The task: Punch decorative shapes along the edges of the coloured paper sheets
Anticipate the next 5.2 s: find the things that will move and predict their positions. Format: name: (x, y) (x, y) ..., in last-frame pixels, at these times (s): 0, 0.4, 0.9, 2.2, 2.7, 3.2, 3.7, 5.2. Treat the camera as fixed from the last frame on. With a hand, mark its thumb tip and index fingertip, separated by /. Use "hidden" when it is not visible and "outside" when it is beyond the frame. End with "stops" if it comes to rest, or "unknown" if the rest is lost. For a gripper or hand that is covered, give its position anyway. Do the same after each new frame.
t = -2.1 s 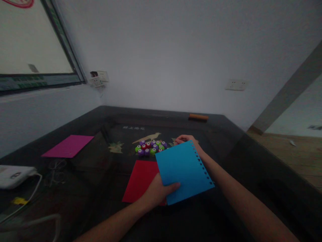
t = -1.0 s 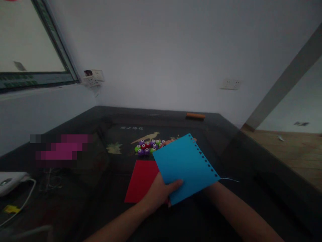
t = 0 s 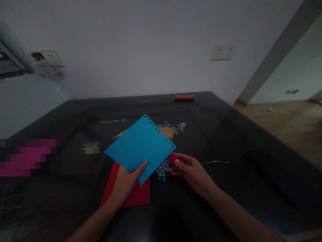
blue paper sheet: (141, 147) (142, 148) (144, 149) (148, 151) stops
left hand: (145, 160)/(138, 154) (146, 162)/(138, 153) (147, 165)/(140, 155) (150, 166)/(143, 155) stops
right hand: (173, 161)/(169, 155) (175, 160)/(172, 155) (176, 160)/(175, 155) stops

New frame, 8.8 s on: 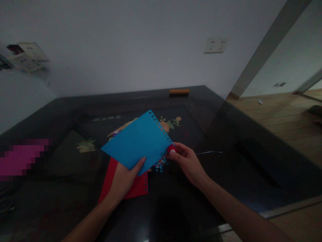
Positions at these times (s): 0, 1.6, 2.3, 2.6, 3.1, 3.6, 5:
blue paper sheet: (139, 142) (140, 205) (141, 204) (138, 206) stops
red craft punch: (171, 150) (178, 158) (175, 182) (176, 187) (177, 189) (177, 186) (180, 188)
left hand: (144, 157)/(139, 151) (141, 173)/(147, 169) (138, 173)/(147, 174) (138, 172)/(147, 175) (136, 176)/(148, 174) (139, 182)/(148, 173) (138, 181)/(146, 172)
right hand: (170, 153)/(168, 146) (176, 178)/(180, 154) (181, 192)/(177, 179) (180, 194)/(177, 199) (178, 191)/(177, 201) (185, 193)/(177, 190) (183, 194)/(177, 196)

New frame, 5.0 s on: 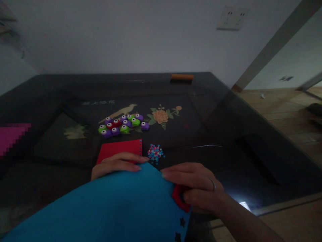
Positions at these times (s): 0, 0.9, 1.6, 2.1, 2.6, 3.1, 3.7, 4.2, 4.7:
blue paper sheet: (123, 215) (121, 138) (128, 125) (128, 124) (106, 115) (120, 118) (138, 127) (142, 129) (143, 140)
red craft punch: (181, 197) (173, 142) (187, 118) (185, 117) stops
left hand: (128, 182)/(139, 171) (131, 146)/(132, 145) (134, 149)/(131, 151) (131, 147)/(129, 155) (119, 139)/(117, 144) (125, 142)/(123, 150) (137, 152)/(134, 162) (138, 151)/(135, 160) (126, 145)/(111, 124)
right hand: (184, 202)/(177, 207) (174, 144)/(172, 134) (185, 119)/(184, 116) (186, 120)/(185, 114) (185, 120)/(184, 114) (188, 116)/(187, 111) (171, 149)/(172, 149) (170, 150)/(172, 151) (169, 152)/(170, 154)

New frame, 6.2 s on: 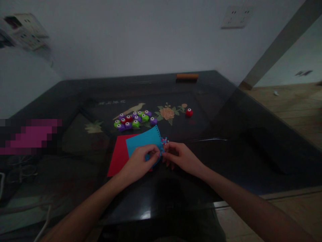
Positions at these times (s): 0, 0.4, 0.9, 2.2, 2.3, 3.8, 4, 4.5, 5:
blue paper sheet: (144, 143) (145, 143) (144, 143) (199, 110) (199, 109) (162, 118) stops
left hand: (160, 153)/(159, 159) (160, 153)/(160, 159) (162, 152)/(161, 159) (162, 142)/(161, 141) (162, 141)/(162, 141) (153, 127)/(149, 119) (154, 127)/(149, 120) (153, 128)/(150, 122) (154, 128)/(151, 122)
right hand: (161, 155)/(163, 155) (161, 155)/(164, 155) (161, 154)/(163, 155) (207, 118)/(208, 119) (208, 118)/(209, 119) (183, 133)/(185, 134) (183, 132)/(185, 135) (186, 128)/(183, 131) (182, 135)/(183, 136)

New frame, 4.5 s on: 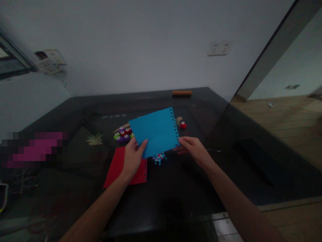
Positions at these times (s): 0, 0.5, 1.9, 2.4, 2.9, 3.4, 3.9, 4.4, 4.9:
blue paper sheet: (156, 132) (157, 133) (198, 149) (197, 152) stops
left hand: (148, 140)/(146, 134) (148, 140)/(147, 135) (176, 164)/(184, 162) (188, 176)/(193, 164) (188, 174)/(193, 162) (188, 176)/(192, 164) stops
right hand: (177, 140)/(175, 143) (173, 146)/(174, 147) (207, 141)/(208, 138) (209, 144)/(211, 136) (209, 146)/(212, 138) stops

